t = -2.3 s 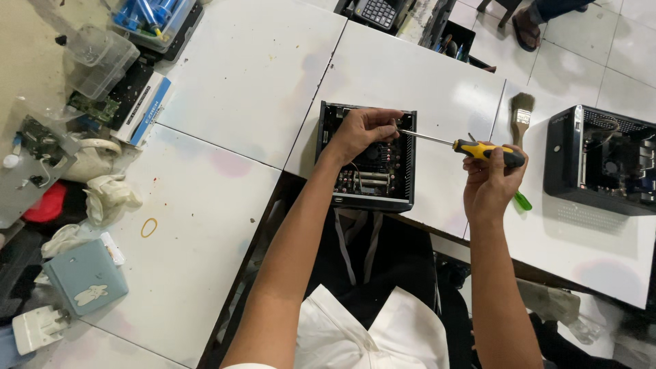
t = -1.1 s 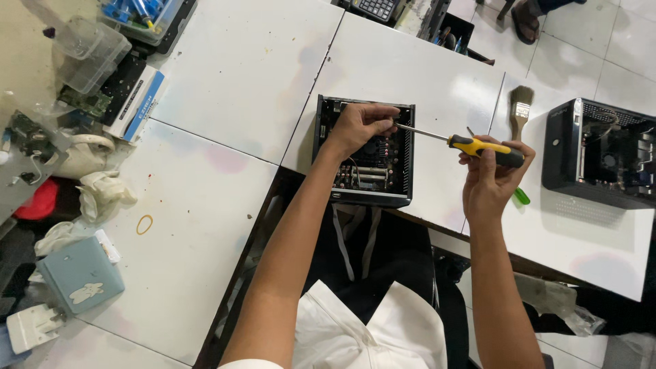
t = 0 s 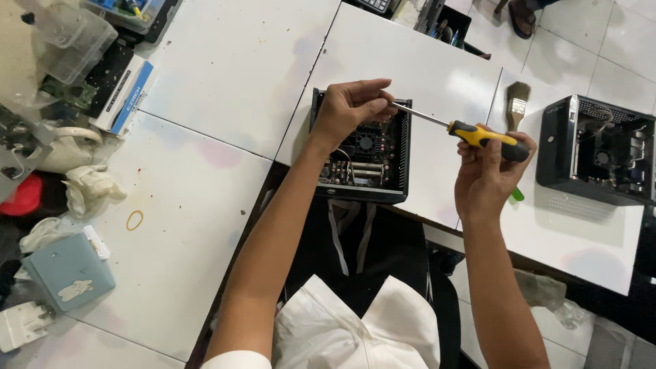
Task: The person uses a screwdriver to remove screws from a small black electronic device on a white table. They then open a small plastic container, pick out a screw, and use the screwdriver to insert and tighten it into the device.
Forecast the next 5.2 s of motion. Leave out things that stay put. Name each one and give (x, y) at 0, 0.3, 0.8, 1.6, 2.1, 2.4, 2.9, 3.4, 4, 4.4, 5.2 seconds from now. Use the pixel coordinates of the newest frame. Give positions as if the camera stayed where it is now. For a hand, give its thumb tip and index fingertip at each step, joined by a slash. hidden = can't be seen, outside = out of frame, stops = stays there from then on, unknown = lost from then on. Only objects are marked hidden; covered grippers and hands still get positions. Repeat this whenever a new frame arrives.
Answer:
yellow and black screwdriver: (464, 131) (462, 124) (466, 119) (439, 115) (405, 97) (387, 89) (360, 78) (352, 78) (337, 66) (321, 58) (329, 67)
left hand: (386, 104)/(391, 83) (386, 94)/(386, 62) (387, 177)/(380, 133) (380, 209)/(380, 161) (378, 209)/(373, 169) (376, 208)/(373, 173) (377, 207)/(372, 174) (376, 208)/(371, 177) (375, 210)/(369, 178) (375, 209)/(370, 175) (376, 209)/(373, 174)
right hand: (495, 140)/(509, 136) (496, 133)/(504, 130) (501, 127)/(508, 125) (471, 118)/(482, 117) (427, 94)/(444, 89) (405, 83)/(425, 71) (364, 77)/(381, 61) (356, 76)/(370, 58) (326, 72)/(333, 48) (307, 53)/(327, 42) (338, 60)/(332, 58)

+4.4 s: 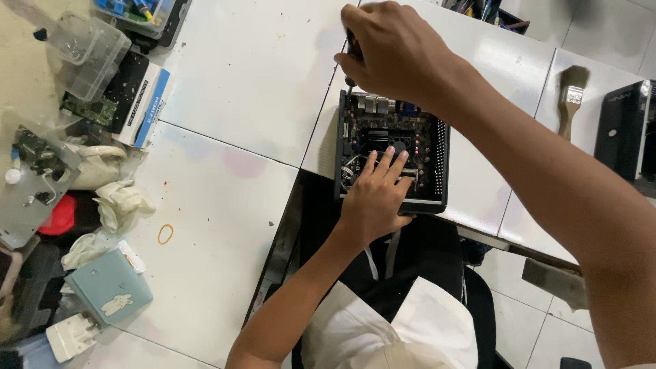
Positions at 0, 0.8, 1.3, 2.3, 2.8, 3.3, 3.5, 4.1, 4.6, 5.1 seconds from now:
yellow and black screwdriver: (353, 64) (362, 74) (366, 78) (357, 78) (357, 77) (359, 78) (361, 74) (357, 78) stops
left hand: (409, 219)/(405, 183) (411, 218)/(407, 182) (375, 167)/(397, 149) (378, 154)/(393, 136) stops
right hand: (337, 58)/(360, 45) (373, 67)/(366, 63) (382, 72)/(371, 68) (374, 77)/(369, 77) (354, 55)/(370, 58) (352, 63)/(367, 54) (354, 60)/(368, 55) (352, 70)/(359, 59) stops

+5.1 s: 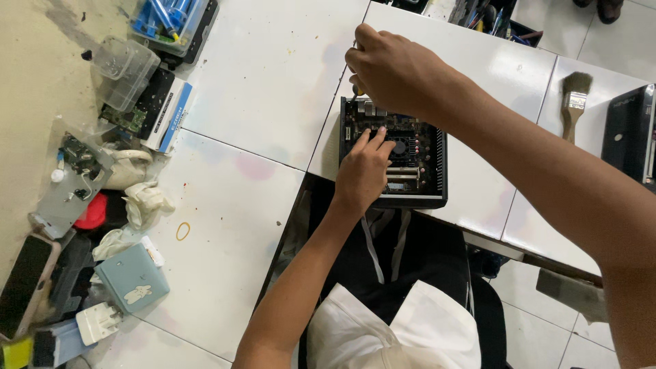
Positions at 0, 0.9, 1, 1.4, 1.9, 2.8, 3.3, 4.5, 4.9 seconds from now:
yellow and black screwdriver: (358, 88) (365, 86) (365, 86) (375, 84) (438, 86) (452, 112) stops
left hand: (384, 160)/(393, 142) (384, 160)/(393, 141) (385, 160)/(393, 141) (385, 160)/(393, 141) (401, 156)/(393, 139) (402, 153)/(394, 137) (397, 150)/(392, 141) stops
right hand: (353, 82)/(359, 72) (361, 77)/(369, 69) (362, 76)/(369, 71) (372, 71)/(382, 69) (453, 67)/(458, 60) (463, 95)/(461, 85) (469, 93)/(466, 84) (474, 93)/(470, 85) (473, 86)/(476, 85)

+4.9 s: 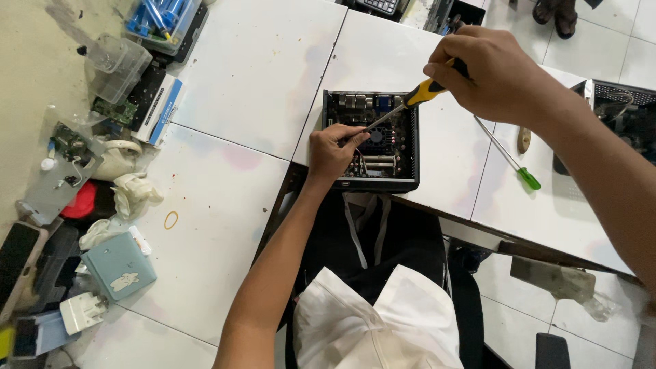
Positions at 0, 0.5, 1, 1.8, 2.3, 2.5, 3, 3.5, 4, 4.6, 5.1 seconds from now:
yellow and black screwdriver: (418, 94) (426, 100) (465, 74) (444, 87) (436, 89) (434, 89) (432, 89) (431, 89) (425, 86) (418, 83) (424, 84)
left hand: (369, 135)/(365, 128) (379, 141)/(373, 120) (403, 181)/(393, 131) (372, 149)/(389, 136) (366, 147)/(386, 131) (368, 147)/(387, 132) (365, 148)/(387, 131) (365, 148)/(387, 132) (372, 145)/(387, 129) stops
right hand: (431, 68)/(434, 69) (443, 86)/(447, 72) (476, 64)/(487, 49) (449, 84)/(460, 68) (441, 86)/(451, 69) (437, 88)/(446, 70) (437, 85)/(446, 68) (433, 84)/(440, 69) (435, 85)/(433, 63) (410, 66)/(429, 63) (420, 61)/(430, 62)

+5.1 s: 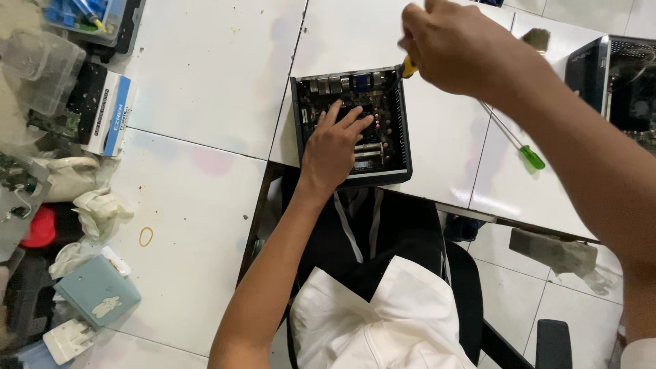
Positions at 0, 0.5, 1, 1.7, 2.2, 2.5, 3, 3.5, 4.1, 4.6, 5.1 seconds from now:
yellow and black screwdriver: (409, 67) (405, 73) (403, 68) (396, 80) (404, 62) (407, 68) (409, 68) (408, 74) (417, 71) (412, 64) (409, 74)
right hand: (402, 39)/(415, 37) (410, 69)/(407, 52) (396, 40)/(416, 30) (411, 82)/(391, 64) (398, 27)/(418, 23) (404, 38)/(419, 35) (425, 62)/(415, 46) (411, 67)/(412, 42) (436, 74)/(453, 67) (407, 61)/(418, 42) (439, 71)/(409, 60)

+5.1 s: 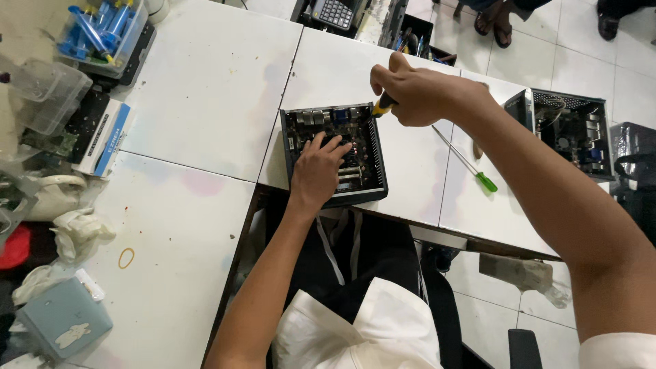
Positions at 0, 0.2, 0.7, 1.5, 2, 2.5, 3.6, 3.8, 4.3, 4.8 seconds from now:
yellow and black screwdriver: (381, 107) (379, 108) (374, 105) (376, 102) (378, 105) (382, 113) (384, 101) (382, 101) (262, 75) (179, 94)
left hand: (338, 162)/(349, 144) (338, 161)/(349, 143) (338, 160)/(350, 144) (335, 158)/(350, 143) (337, 158)/(350, 142) (332, 158)/(349, 142) (332, 158)/(349, 141) (334, 158)/(349, 142) (229, 150)/(226, 133) (224, 160)/(216, 144)
right hand: (405, 105)/(381, 96) (372, 95)/(387, 86) (382, 106)/(367, 96) (378, 103)/(377, 94) (384, 98)/(385, 89) (376, 94)/(389, 83) (382, 97)/(407, 97) (373, 81)/(401, 87) (268, 72)/(270, 58) (185, 103)/(181, 92)

